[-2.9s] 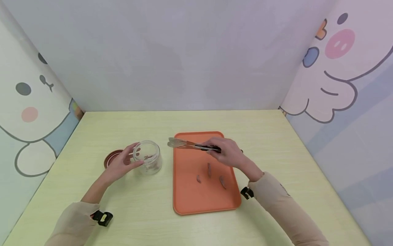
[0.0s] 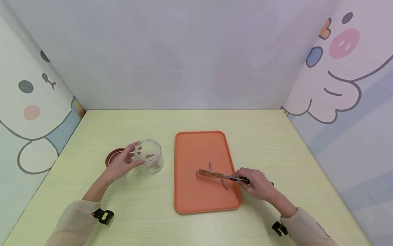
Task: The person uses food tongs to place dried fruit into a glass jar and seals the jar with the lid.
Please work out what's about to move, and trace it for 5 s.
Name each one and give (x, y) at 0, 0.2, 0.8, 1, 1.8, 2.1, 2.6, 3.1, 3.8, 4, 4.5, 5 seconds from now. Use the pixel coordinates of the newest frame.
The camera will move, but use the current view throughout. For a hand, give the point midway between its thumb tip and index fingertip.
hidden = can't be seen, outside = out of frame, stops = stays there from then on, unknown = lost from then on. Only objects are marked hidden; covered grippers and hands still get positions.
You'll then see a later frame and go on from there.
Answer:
metal food tongs: (223, 176) (223, 172) (214, 157) (208, 154) (183, 147) (176, 146) (175, 146) (199, 145) (235, 166) (244, 171) (248, 182) (244, 188)
short dried fruit strip: (198, 174) (196, 170) (187, 152) (180, 151) (155, 145) (148, 144) (147, 145) hidden hidden hidden hidden hidden
right hand: (236, 183) (235, 179) (226, 163) (220, 160) (195, 153) (188, 151) (186, 151) (209, 151) (246, 171) (255, 178) (260, 189) (256, 195)

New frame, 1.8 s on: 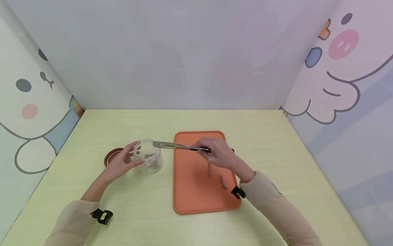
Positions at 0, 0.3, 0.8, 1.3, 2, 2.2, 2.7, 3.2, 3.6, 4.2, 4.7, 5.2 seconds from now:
metal food tongs: (182, 147) (176, 146) (174, 146) (198, 145) (235, 166) (243, 171) (248, 182) (244, 188) (243, 186) (240, 181) (231, 168) (219, 155)
short dried fruit strip: (154, 145) (148, 144) (146, 145) hidden hidden hidden hidden hidden hidden hidden hidden hidden
curved dried fruit strip: (222, 182) (222, 182) (222, 182) (222, 182) (222, 182) (222, 182) (222, 182) (220, 186) (219, 185) (216, 178) (208, 166) (194, 153)
right hand: (194, 152) (187, 151) (185, 151) (209, 151) (245, 171) (254, 178) (259, 189) (255, 195) (254, 194) (251, 188) (242, 175) (229, 162)

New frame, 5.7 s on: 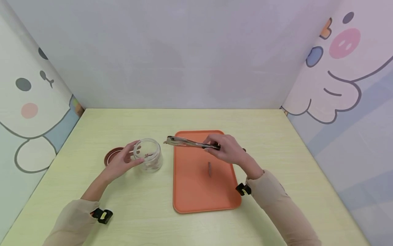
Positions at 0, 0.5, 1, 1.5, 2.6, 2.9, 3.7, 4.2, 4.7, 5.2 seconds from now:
metal food tongs: (193, 143) (176, 141) (173, 142) (202, 143) (231, 172) (229, 175) (226, 175) (227, 174) (226, 163) (214, 153)
curved dried fruit strip: (168, 142) (151, 142) hidden hidden hidden hidden hidden hidden hidden hidden
thin dried fruit strip: (209, 169) (209, 169) (209, 169) (209, 169) (209, 169) (209, 169) (205, 169) (205, 168) (204, 157) (192, 148)
right hand: (205, 150) (188, 147) (184, 148) (211, 149) (239, 181) (236, 184) (234, 184) (235, 182) (234, 171) (223, 161)

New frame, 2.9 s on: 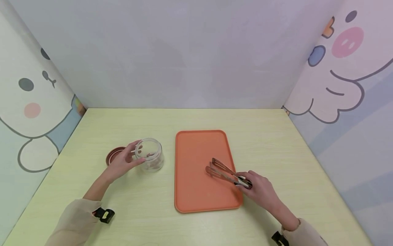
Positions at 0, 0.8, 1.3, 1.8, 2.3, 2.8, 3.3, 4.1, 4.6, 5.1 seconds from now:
metal food tongs: (230, 175) (227, 175) (228, 174) (227, 163) (216, 153) (197, 147) (178, 144) (175, 144) (206, 141) (242, 146)
thin dried fruit strip: (211, 169) (206, 168) (206, 168) (205, 157) (193, 148) (171, 144) (152, 142) hidden hidden hidden
right hand: (237, 184) (236, 183) (237, 182) (236, 171) (224, 161) (206, 155) (189, 151) (184, 151) (213, 150) (248, 155)

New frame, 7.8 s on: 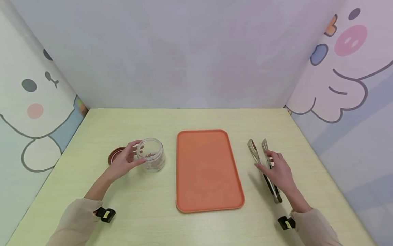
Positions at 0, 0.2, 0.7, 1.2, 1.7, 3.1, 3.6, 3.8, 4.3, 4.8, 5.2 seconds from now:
left hand: (141, 151) (141, 152) (138, 152) (138, 152) (138, 152) (121, 147) (103, 151) (104, 154) (111, 160) (115, 159) (116, 159)
right hand: (262, 159) (250, 154) (212, 144) (185, 146) (170, 151) (158, 155) (158, 155) (157, 156) (155, 156) (152, 157) (151, 157)

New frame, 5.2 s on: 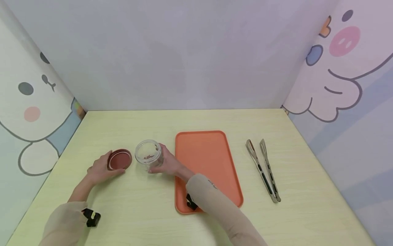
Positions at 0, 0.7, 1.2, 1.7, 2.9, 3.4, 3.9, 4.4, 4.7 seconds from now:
clear glass jar: (149, 156) (154, 153) (162, 148) (169, 148) (173, 156) (174, 160) (175, 161) stops
reddish-brown jar lid: (120, 160) (119, 161) (117, 153) (119, 149) (135, 155) (148, 159) (153, 162) (157, 162) (158, 163)
left hand: (114, 162) (114, 162) (110, 153) (113, 147) (138, 151) (152, 156) (157, 158) (160, 158) (160, 159)
right hand: (149, 158) (154, 155) (162, 150) (169, 150) (176, 159) (174, 162) stops

